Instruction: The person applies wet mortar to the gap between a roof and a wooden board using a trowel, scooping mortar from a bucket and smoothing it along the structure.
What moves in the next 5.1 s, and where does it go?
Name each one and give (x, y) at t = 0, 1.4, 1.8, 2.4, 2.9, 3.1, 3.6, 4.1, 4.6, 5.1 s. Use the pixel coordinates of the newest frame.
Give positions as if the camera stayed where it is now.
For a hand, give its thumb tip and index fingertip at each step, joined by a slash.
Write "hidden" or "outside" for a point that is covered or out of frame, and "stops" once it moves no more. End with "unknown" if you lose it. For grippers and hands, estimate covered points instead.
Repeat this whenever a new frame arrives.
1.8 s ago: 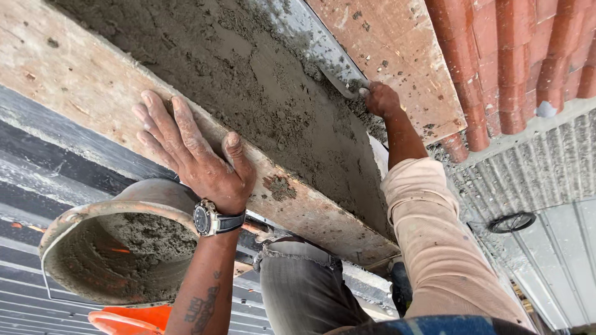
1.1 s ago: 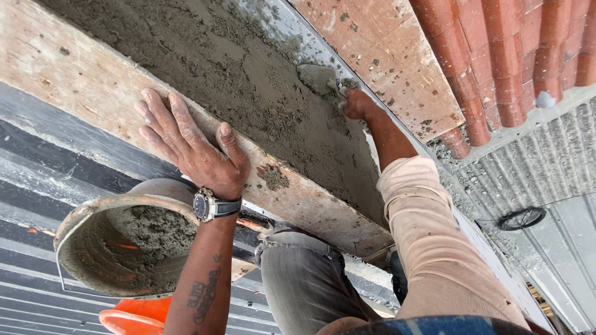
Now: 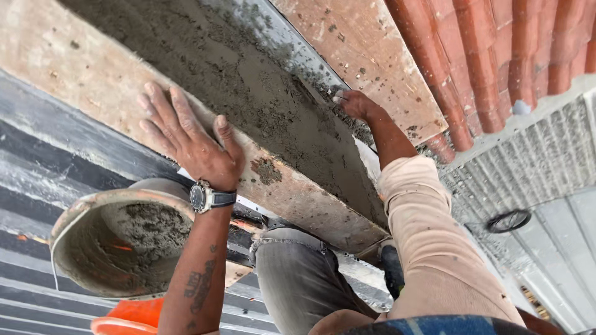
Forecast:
pointed trowel with wooden handle: (321, 97) (318, 89) (313, 100) (372, 113) (310, 119) (317, 129) (381, 181) (159, 233) (172, 255) (165, 281)
mortar-caked bucket: (126, 240) (126, 240) (126, 240) (126, 240) (126, 240) (126, 240) (126, 240) (139, 228) (152, 227) (92, 211)
left hand: (218, 115)/(170, 87) (224, 122)/(179, 94) (222, 122)/(176, 94) (224, 106)/(184, 81) (225, 111)/(190, 77) (217, 105)/(178, 75) (220, 101)/(171, 79) (124, 333)/(102, 323) (146, 319)/(130, 292) outside
right hand: (338, 101)/(336, 102) (322, 111)/(329, 103) (321, 123)/(328, 115) (356, 136)/(356, 134) (318, 116)/(323, 132) (333, 119)/(335, 138) (400, 184)/(396, 181) (185, 241)/(190, 232) (193, 269)/(197, 248) (192, 290)/(183, 283)

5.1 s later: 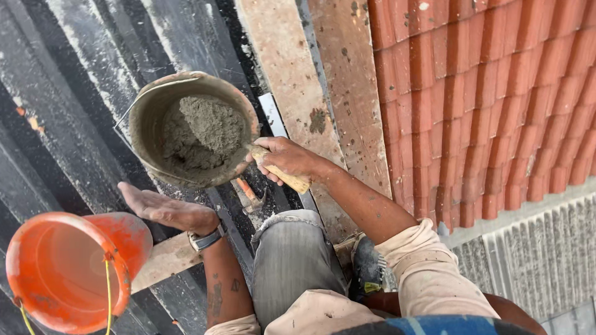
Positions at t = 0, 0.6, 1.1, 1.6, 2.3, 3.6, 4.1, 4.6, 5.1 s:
pointed trowel with wooden handle: (244, 145) (441, 62) (361, 85) (339, 102) (361, 108) (394, 81) (364, 100) (362, 126) (377, 132)
left hand: (155, 215)/(123, 191) (317, 23)/outside (313, 28)/(310, 4) (317, 26)/(310, 4) (315, 30)/(305, 7) (295, 35)/(286, 14) (300, 39)/(289, 19) (296, 35)/(287, 13) (217, 49)/(205, 26)
right hand: (259, 161)/(249, 159) (430, 74)/(427, 65) (349, 110)/(353, 100) (350, 106)/(347, 110) (370, 107)/(371, 113) (391, 106)/(383, 100) (370, 114)/(367, 108) (370, 125)/(373, 139) (393, 157)/(392, 145)

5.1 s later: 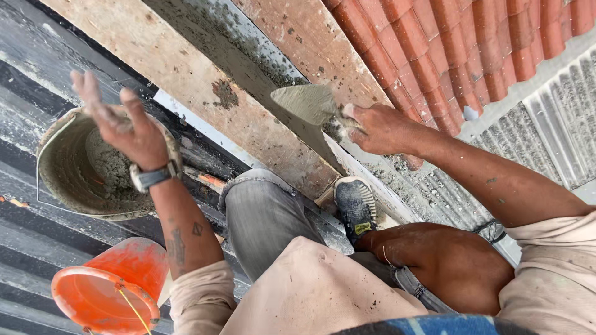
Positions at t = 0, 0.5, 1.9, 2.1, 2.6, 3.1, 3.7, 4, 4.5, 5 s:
pointed trowel with wooden handle: (328, 112) (158, 130) (172, 74) outside outside (259, 6) (241, 9) outside (250, 2) (254, 20)
mortar-caked bucket: (104, 166) (146, 154) (114, 150) stops
left hand: (122, 96)/(96, 78) (121, 188)/(105, 184) (69, 145)/(37, 123) outside outside outside outside outside outside outside
right hand: (351, 136)/(350, 118) (188, 134)/(176, 118) (195, 109)/(174, 97) (243, 30)/(230, 15) outside (267, 22)/(272, 28) (253, 8)/(248, 16) outside/(229, 3) outside/(268, 8) (263, 38)/(267, 24)

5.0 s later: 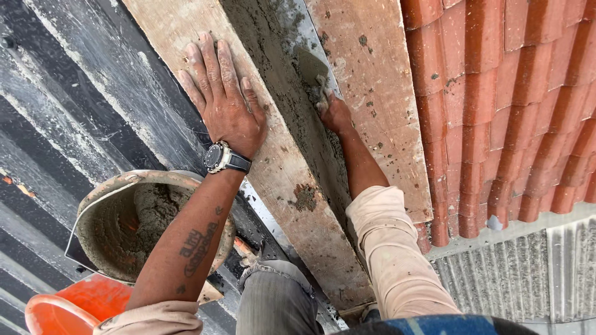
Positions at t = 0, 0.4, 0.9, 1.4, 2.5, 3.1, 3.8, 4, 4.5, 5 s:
pointed trowel with wooden handle: (319, 84) (337, 87) (329, 104) (323, 111) (415, 204) (407, 225) (400, 215) (402, 212) (409, 212) (417, 220)
left hand: (243, 77)/(222, 40) (235, 72)/(213, 38) (228, 75)/(205, 42) (232, 74)/(210, 42) (230, 166)/(233, 143) outside/(189, 301) (254, 327)/(255, 308) outside outside (155, 302)/(136, 297)
right hand: (321, 106)/(330, 91) (351, 102)/(341, 95) (319, 132)/(326, 121) (327, 129)/(327, 124) (423, 249)/(431, 231) (393, 250)/(405, 242) (389, 240)/(400, 230) (392, 235)/(400, 226) (402, 232)/(405, 225) (412, 234)/(411, 231)

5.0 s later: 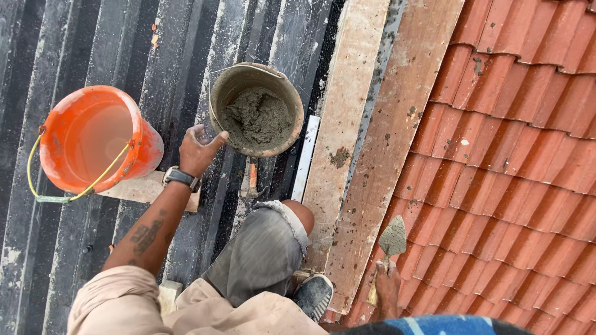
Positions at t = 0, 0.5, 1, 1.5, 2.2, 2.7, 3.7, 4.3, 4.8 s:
pointed trowel with wooden handle: (388, 253) (399, 251) (392, 160) (346, 175) (354, 167) (387, 167) (362, 119) (353, 152) (347, 103)
mortar-caked bucket: (256, 110) (273, 99) (351, 136) (373, 141) (364, 141) (363, 135) (350, 98) (370, 121) (348, 82)
left hand: (226, 133)/(203, 125) (246, 122)/(242, 103) (311, 146)/(318, 114) (348, 145)/(346, 118) (338, 143)/(332, 122) (343, 139)/(339, 114) (311, 104)/(311, 89) (337, 123)/(333, 100) (302, 68)/(304, 79)
right hand: (379, 261)/(377, 262) (385, 273)/(388, 271) (397, 196)/(400, 194) (352, 195)/(354, 196) (367, 172)/(354, 182) (396, 190)/(399, 190) (377, 152)/(372, 150) (351, 165)/(354, 162) (342, 119)/(341, 122)

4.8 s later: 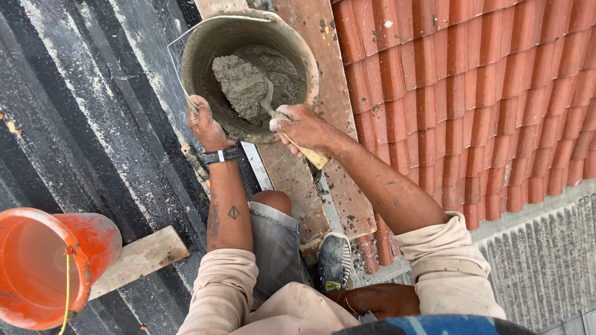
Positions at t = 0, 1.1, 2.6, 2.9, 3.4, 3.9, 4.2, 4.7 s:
pointed trowel with wooden handle: (266, 104) (353, 66) (291, 52) (302, 41) (369, 54) (296, 29) (306, 80) (364, 80)
mortar-caked bucket: (250, 76) (275, 63) stops
left hand: (195, 96)/(206, 104) (267, 132)/(247, 124) (271, 135)/(255, 136) (270, 141)/(253, 144) (274, 134)/(256, 141) (258, 152)/(259, 131) (266, 139)/(277, 120) (262, 161)/(256, 142)
right hand: (274, 125)/(275, 126) (350, 85)/(342, 82) (289, 70)/(293, 71) (309, 49)/(302, 57) (352, 64)/(365, 56) (304, 43)/(299, 44) (314, 87)/(310, 94) (381, 100)/(380, 94)

